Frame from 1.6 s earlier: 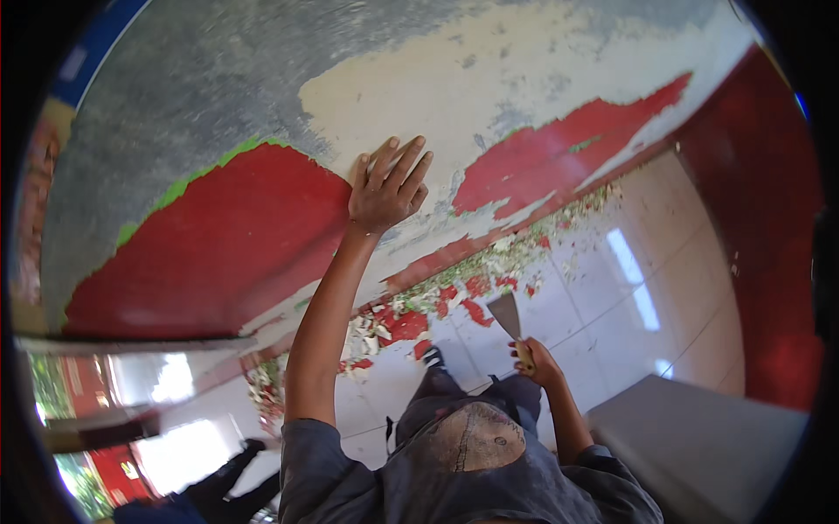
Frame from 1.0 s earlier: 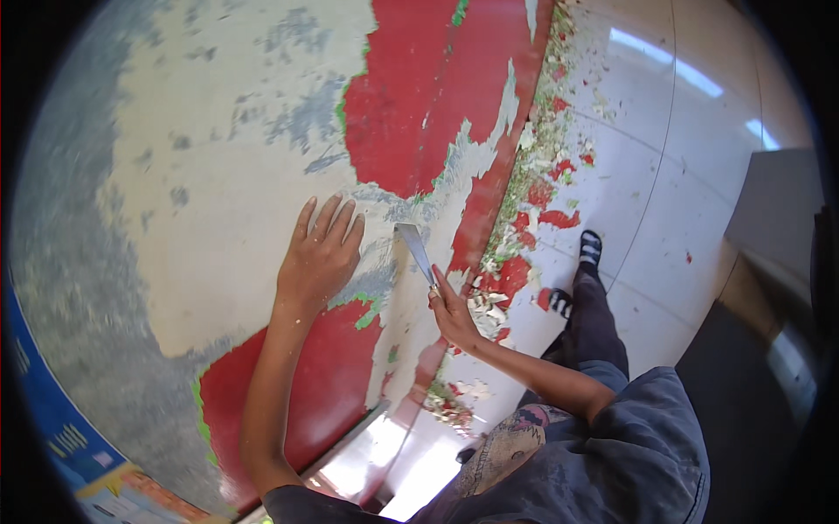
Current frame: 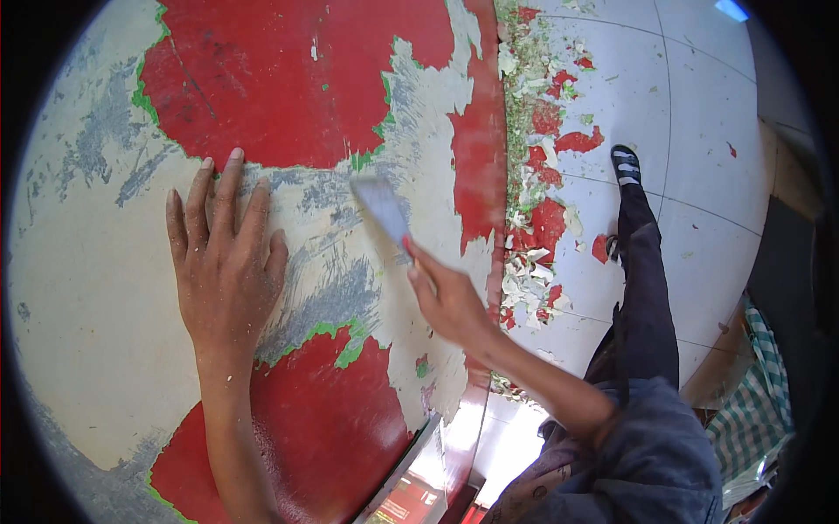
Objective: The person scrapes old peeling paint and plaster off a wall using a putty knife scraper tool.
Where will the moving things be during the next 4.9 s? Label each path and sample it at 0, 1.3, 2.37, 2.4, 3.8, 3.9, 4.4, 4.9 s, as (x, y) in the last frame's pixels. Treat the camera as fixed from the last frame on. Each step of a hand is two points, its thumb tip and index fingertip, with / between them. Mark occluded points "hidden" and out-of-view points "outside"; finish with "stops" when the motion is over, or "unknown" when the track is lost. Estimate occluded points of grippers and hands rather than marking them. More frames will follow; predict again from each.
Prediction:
metal putty knife scraper: (399, 231) (408, 220) (385, 208) (385, 210) (360, 186) (360, 246) (339, 231) (382, 171)
left hand: (263, 230)/(259, 183) (281, 236)/(274, 187) (271, 225)/(264, 166) (269, 225)/(261, 165) (239, 212)/(232, 144) (241, 214)/(232, 145) (229, 221)/(210, 147) (247, 213)/(240, 154)
right hand: (405, 263)/(404, 220) (423, 253)/(419, 218) (409, 259)/(400, 228) (408, 252)/(399, 221) (383, 244)/(377, 203) (381, 281)/(371, 240) (361, 278)/(352, 229) (400, 221)/(397, 187)

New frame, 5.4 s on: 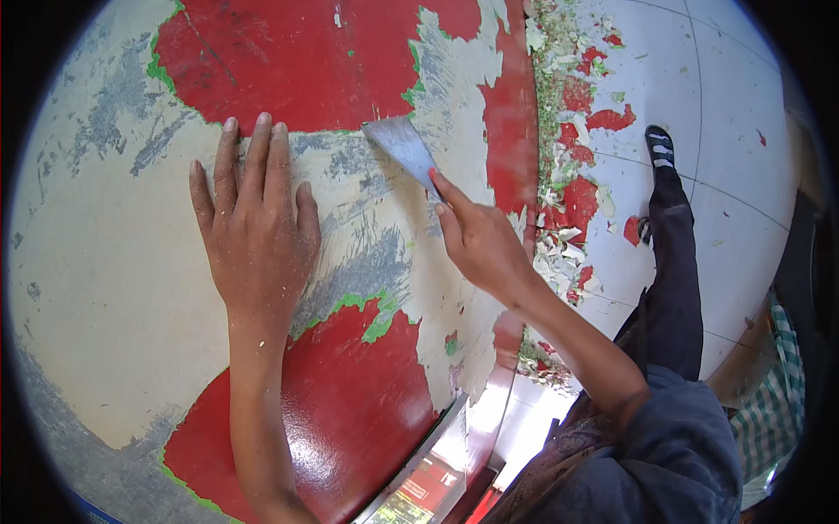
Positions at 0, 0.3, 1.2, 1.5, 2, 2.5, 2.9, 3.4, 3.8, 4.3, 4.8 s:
metal putty knife scraper: (423, 169) (415, 146) (410, 162) (428, 137) (433, 168) (464, 56) (455, 80) (457, 41) (441, 92) (447, 160) (439, 164)
left hand: (287, 186)/(280, 132) (293, 183)/(281, 128) (290, 189)/(278, 129) (308, 198)/(296, 140) (312, 203)/(301, 153) (317, 199)/(307, 151) (314, 214)/(299, 166) (321, 217)/(309, 176) (313, 227)/(301, 186) (317, 215)/(304, 172) (318, 209)/(306, 167)
right hand: (446, 213)/(438, 178) (432, 199)/(428, 164) (428, 205)/(424, 173) (443, 181)/(441, 153) (447, 198)/(443, 173) (473, 77)/(471, 69) (463, 86)/(461, 68) (466, 57)/(467, 50) (453, 116)/(453, 97) (464, 190)/(460, 165) (451, 196)/(449, 165)

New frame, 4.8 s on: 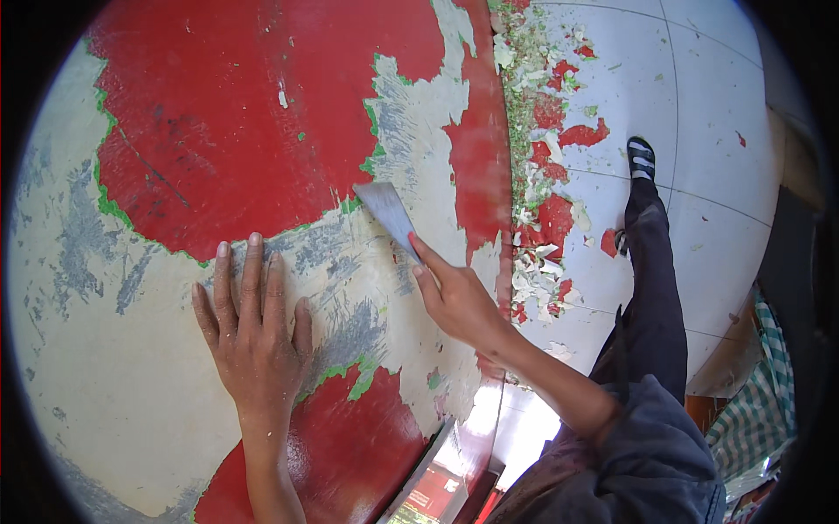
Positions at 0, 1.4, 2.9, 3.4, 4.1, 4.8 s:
metal putty knife scraper: (405, 233) (415, 202) (448, 85) (481, 143) (438, 269) (468, 205)
left hand: (293, 298)/(275, 260) (286, 299)/(273, 261) (294, 334)/(269, 293) (311, 322)/(285, 277) (288, 325)/(270, 291) (301, 314)/(286, 277)
right hand: (418, 267)/(415, 232) (425, 233)/(427, 200) (459, 107)/(460, 104) (488, 147)/(486, 144) (444, 287)/(442, 275) (473, 209)/(466, 210)

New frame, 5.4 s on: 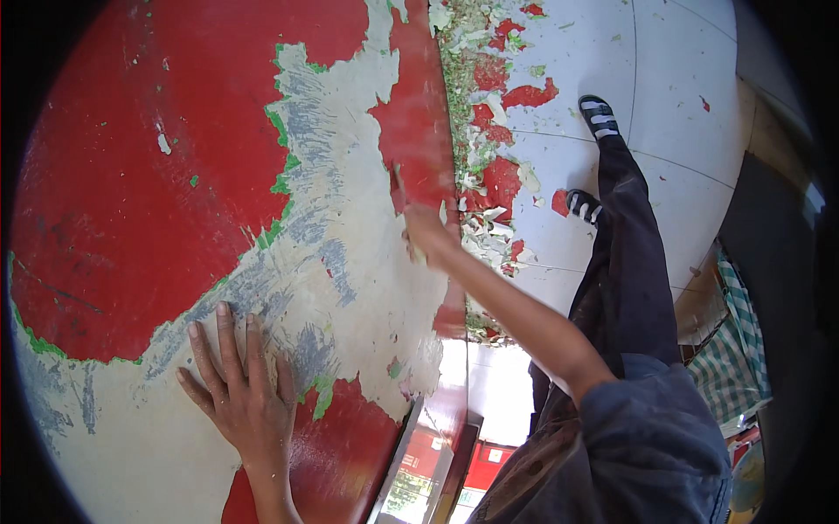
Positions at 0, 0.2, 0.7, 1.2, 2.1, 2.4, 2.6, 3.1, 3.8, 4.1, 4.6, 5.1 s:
metal putty knife scraper: (402, 196) (384, 237) (390, 245) (405, 246) (403, 241) (401, 269) (414, 265) (410, 255) (411, 235) (413, 263) (419, 242) (408, 259)
left hand: (269, 354)/(251, 321) (266, 361)/(244, 332) (267, 361)/(245, 333) (273, 353)/(250, 326) (252, 343)/(236, 310) (243, 353)/(232, 325) (248, 340)/(237, 310) stops
right hand: (405, 204)/(396, 211) (386, 245)/(381, 252) (400, 250)/(392, 262) (405, 250)/(397, 252) (407, 246)/(401, 243) (404, 279)/(397, 274) (417, 280)/(412, 272) (413, 268)/(405, 261) (416, 248)/(407, 246) (418, 279)/(413, 269) (423, 255)/(417, 249) (417, 278)/(408, 272)

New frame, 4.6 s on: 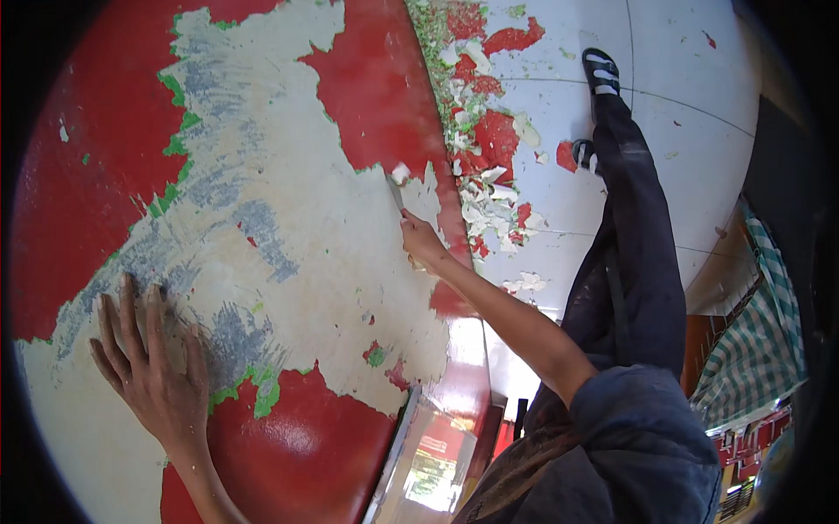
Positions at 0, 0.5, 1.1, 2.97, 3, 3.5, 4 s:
metal putty knife scraper: (400, 203) (388, 224) (364, 210) (365, 197) (359, 214) (408, 182) (397, 218)
right hand: (404, 218)/(400, 213) (397, 245)/(391, 239) (374, 233)/(372, 219) (373, 210)/(369, 210) (367, 226)/(364, 222) (412, 194)/(404, 196) (402, 232)/(402, 226)

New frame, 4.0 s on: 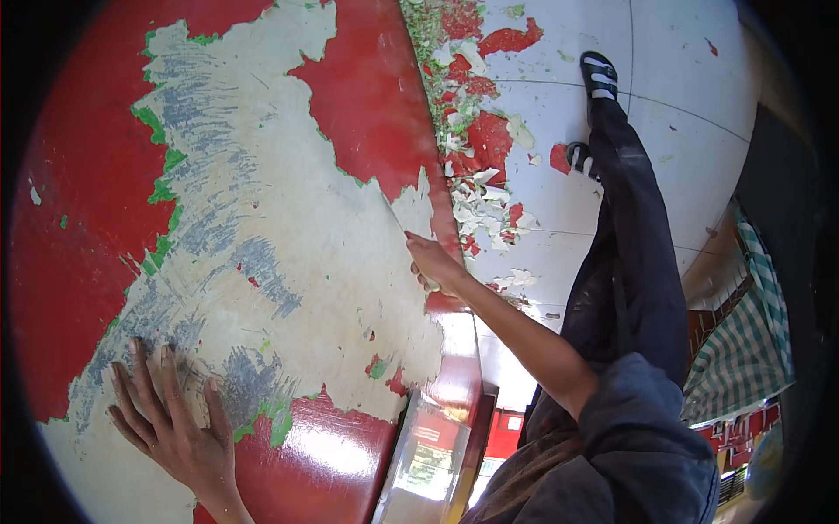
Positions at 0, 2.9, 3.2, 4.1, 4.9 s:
metal putty knife scraper: (401, 227) (440, 206) (437, 205) (429, 239) (480, 355)
right hand: (407, 242)/(406, 233) (443, 213)/(439, 222) (442, 212)/(442, 224) (430, 259)/(423, 264) (485, 372)/(477, 352)

